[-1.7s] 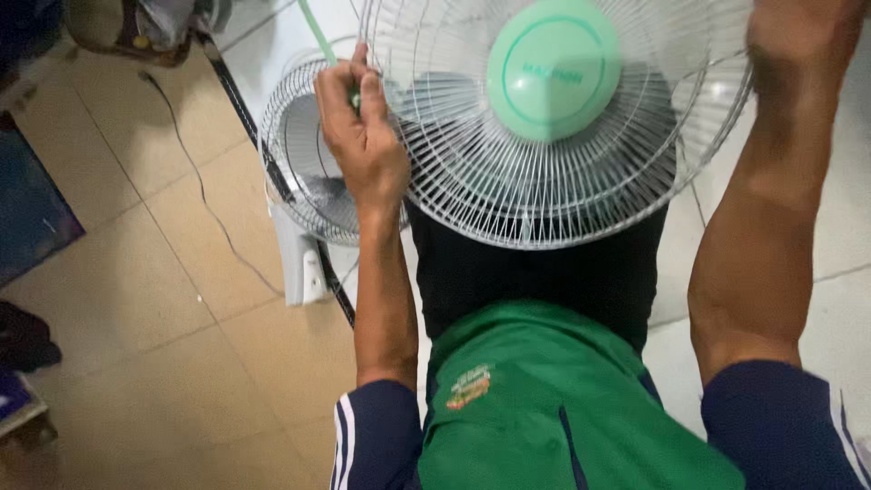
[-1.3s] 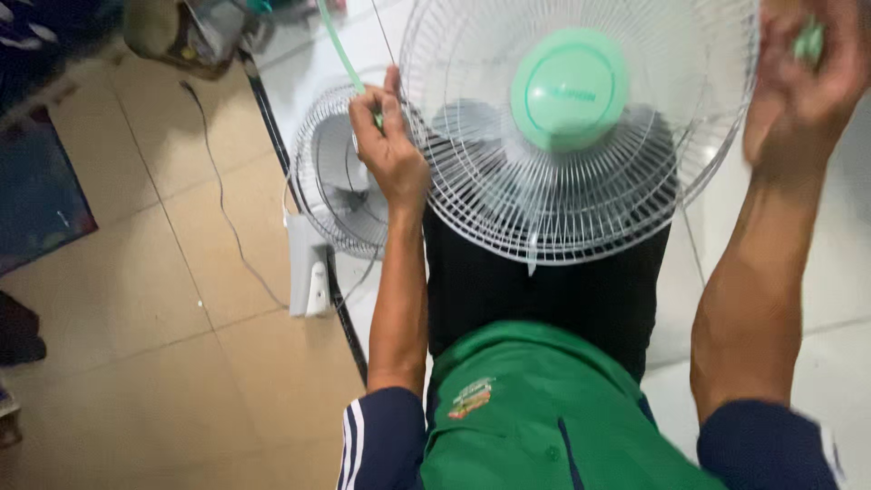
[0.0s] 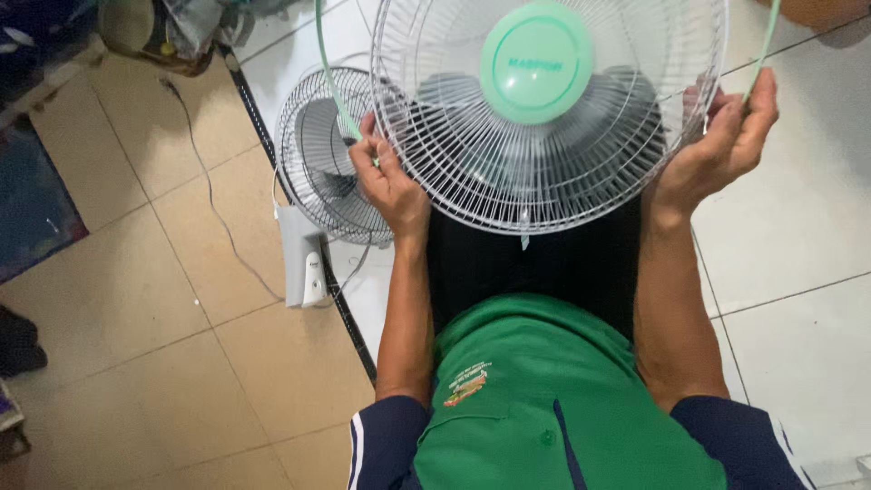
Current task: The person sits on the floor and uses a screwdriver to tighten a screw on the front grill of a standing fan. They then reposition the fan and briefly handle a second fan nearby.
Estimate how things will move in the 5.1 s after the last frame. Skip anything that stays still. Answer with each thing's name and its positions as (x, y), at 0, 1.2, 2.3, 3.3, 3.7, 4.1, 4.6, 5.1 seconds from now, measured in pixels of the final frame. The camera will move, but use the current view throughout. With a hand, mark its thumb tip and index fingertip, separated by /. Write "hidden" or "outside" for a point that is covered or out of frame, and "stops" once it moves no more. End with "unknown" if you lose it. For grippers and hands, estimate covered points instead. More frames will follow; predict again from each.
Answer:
white wire fan grille with mint-green hub: (542, 82) (535, 97) (537, 109) (539, 115) (535, 124) (531, 128) (519, 130) (526, 132)
mint-green plastic rim band: (328, 75) (346, 89) (419, 191) (393, 184) (402, 181) (403, 176) (414, 184) (394, 175)
left hand: (381, 143)/(388, 142) (396, 165)/(400, 161) (471, 243)/(468, 243) (474, 277)/(471, 274) (502, 284)/(498, 282) (522, 271)/(520, 273) (500, 269)/(498, 270) (494, 267)/(491, 267)
right hand: (733, 113)/(756, 74) (662, 186)/(681, 135) (636, 208)/(673, 151) (617, 230)/(652, 180) (606, 237)/(643, 192) (607, 237)/(648, 188) (628, 231)/(668, 188) (624, 233)/(661, 190)

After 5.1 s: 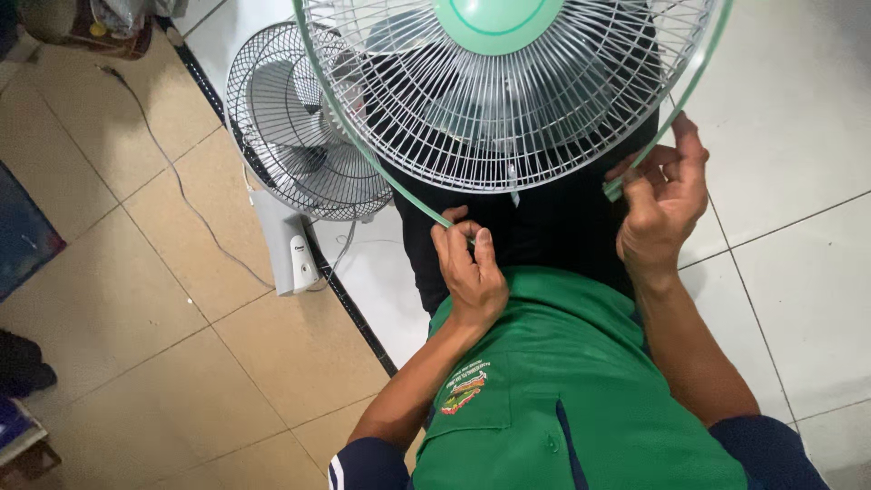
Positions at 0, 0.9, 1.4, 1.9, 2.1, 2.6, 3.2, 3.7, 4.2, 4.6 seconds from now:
left hand: (483, 231)/(480, 230) (479, 241)/(477, 241) (476, 250)/(474, 249) (503, 237)/(497, 233) (515, 223)/(510, 219) (528, 205)/(524, 204) (532, 200)/(533, 197) stops
right hand: (630, 172)/(675, 114) (629, 182)/(665, 120) (620, 192)/(651, 135) (586, 180)/(624, 131) (574, 173)/(628, 126) (570, 168)/(607, 141) (563, 172)/(574, 139) (561, 178)/(553, 158) (547, 190)/(546, 176) (544, 192)/(546, 179)

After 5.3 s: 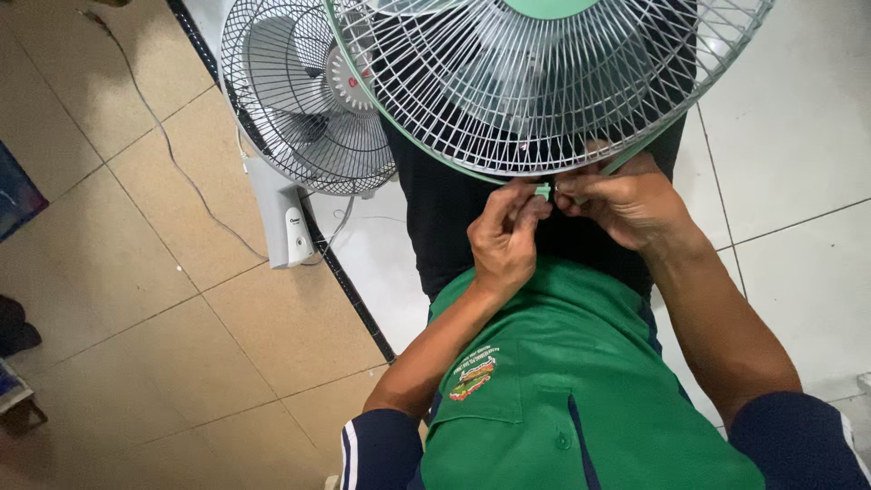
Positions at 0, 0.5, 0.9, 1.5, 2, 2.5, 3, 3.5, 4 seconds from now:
left hand: (536, 202)/(533, 184) (541, 195)/(544, 185) (542, 194)/(543, 184) (532, 199)/(529, 196) (527, 204)/(528, 196) (527, 198)/(533, 185) (524, 195)/(525, 185) (524, 198)/(520, 193) (523, 194)/(515, 189)
right hand: (567, 185)/(570, 169) (563, 186)/(565, 173) (559, 183)/(561, 170) (558, 184)/(552, 174) stops

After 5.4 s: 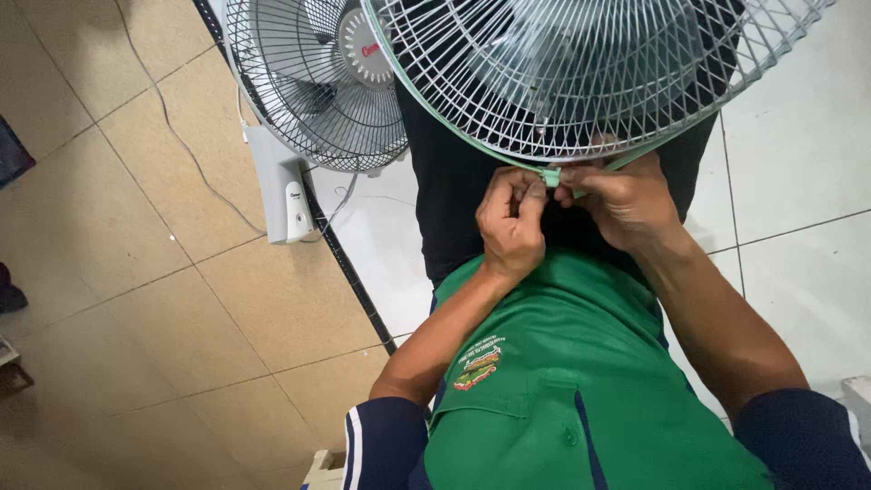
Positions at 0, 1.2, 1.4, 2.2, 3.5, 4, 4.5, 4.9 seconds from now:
white wire fan grille with mint-green hub: (588, 41) (584, 41) (591, 36) outside (599, 1) (600, 10) (601, 13) (599, 18)
mint-green plastic rim band: (418, 98) (413, 97) (412, 91) (386, 74) (398, 80) (403, 93) (402, 97) (406, 92)
left hand: (535, 186)/(536, 183) (534, 183)/(542, 168) (532, 183)/(540, 165) (534, 190)/(541, 175) (512, 180)/(518, 168) (507, 180)/(513, 167) (500, 179)/(505, 167) (512, 174)/(514, 163)
right hand: (569, 175)/(569, 160) (576, 161)/(586, 154) (575, 164)/(589, 155) (570, 171)/(585, 163) (578, 160)/(580, 168) (573, 162)/(574, 174) (577, 158)/(577, 175) (578, 154)/(574, 163)

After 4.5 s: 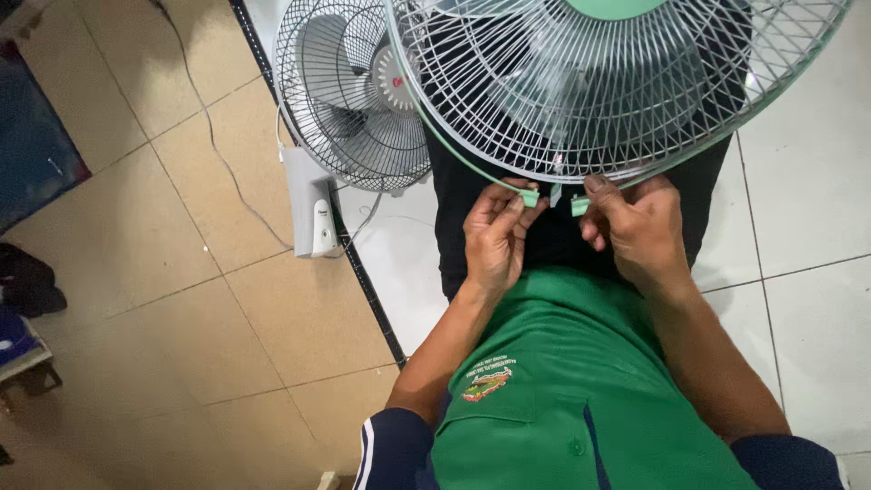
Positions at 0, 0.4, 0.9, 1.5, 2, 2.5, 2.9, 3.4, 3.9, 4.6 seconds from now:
white wire fan grille with mint-green hub: (612, 52) (611, 56) (607, 58) (604, 56) (605, 56) (602, 57) (603, 60) (599, 63) stops
left hand: (517, 198)/(522, 188) (529, 194)/(531, 184) (540, 196)/(541, 182) (542, 193)/(541, 183) (541, 191)/(541, 189) (539, 191)/(535, 185) (544, 198)/(540, 193) (551, 195)/(536, 188) (546, 194)/(537, 183) (547, 195)/(541, 195)
right hand: (590, 179)/(590, 196) (591, 176)/(587, 184) (591, 173)/(586, 172) (587, 173)/(591, 173) (581, 173)/(586, 170) (566, 184)/(578, 172) (563, 185)/(573, 180) (573, 185)/(577, 179) (579, 187)/(583, 177) (568, 189)/(571, 183)

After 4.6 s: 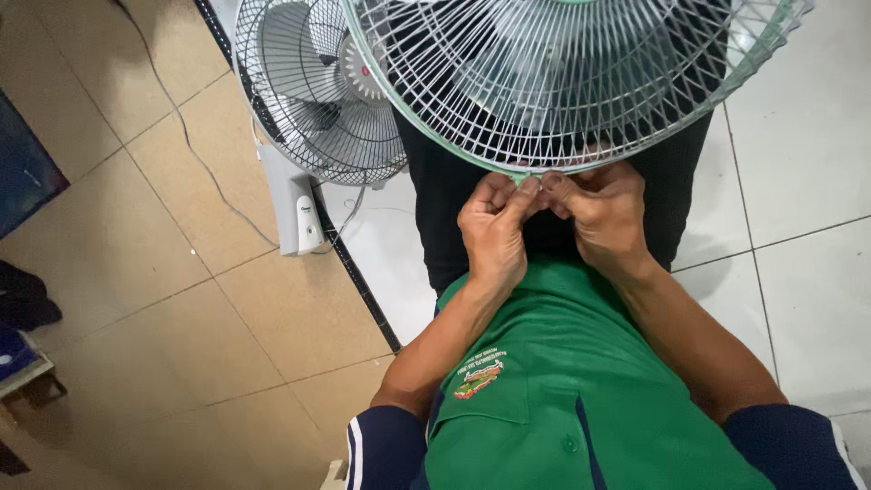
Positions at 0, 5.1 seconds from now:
left hand: (529, 183)/(523, 183) (497, 202)/(485, 210)

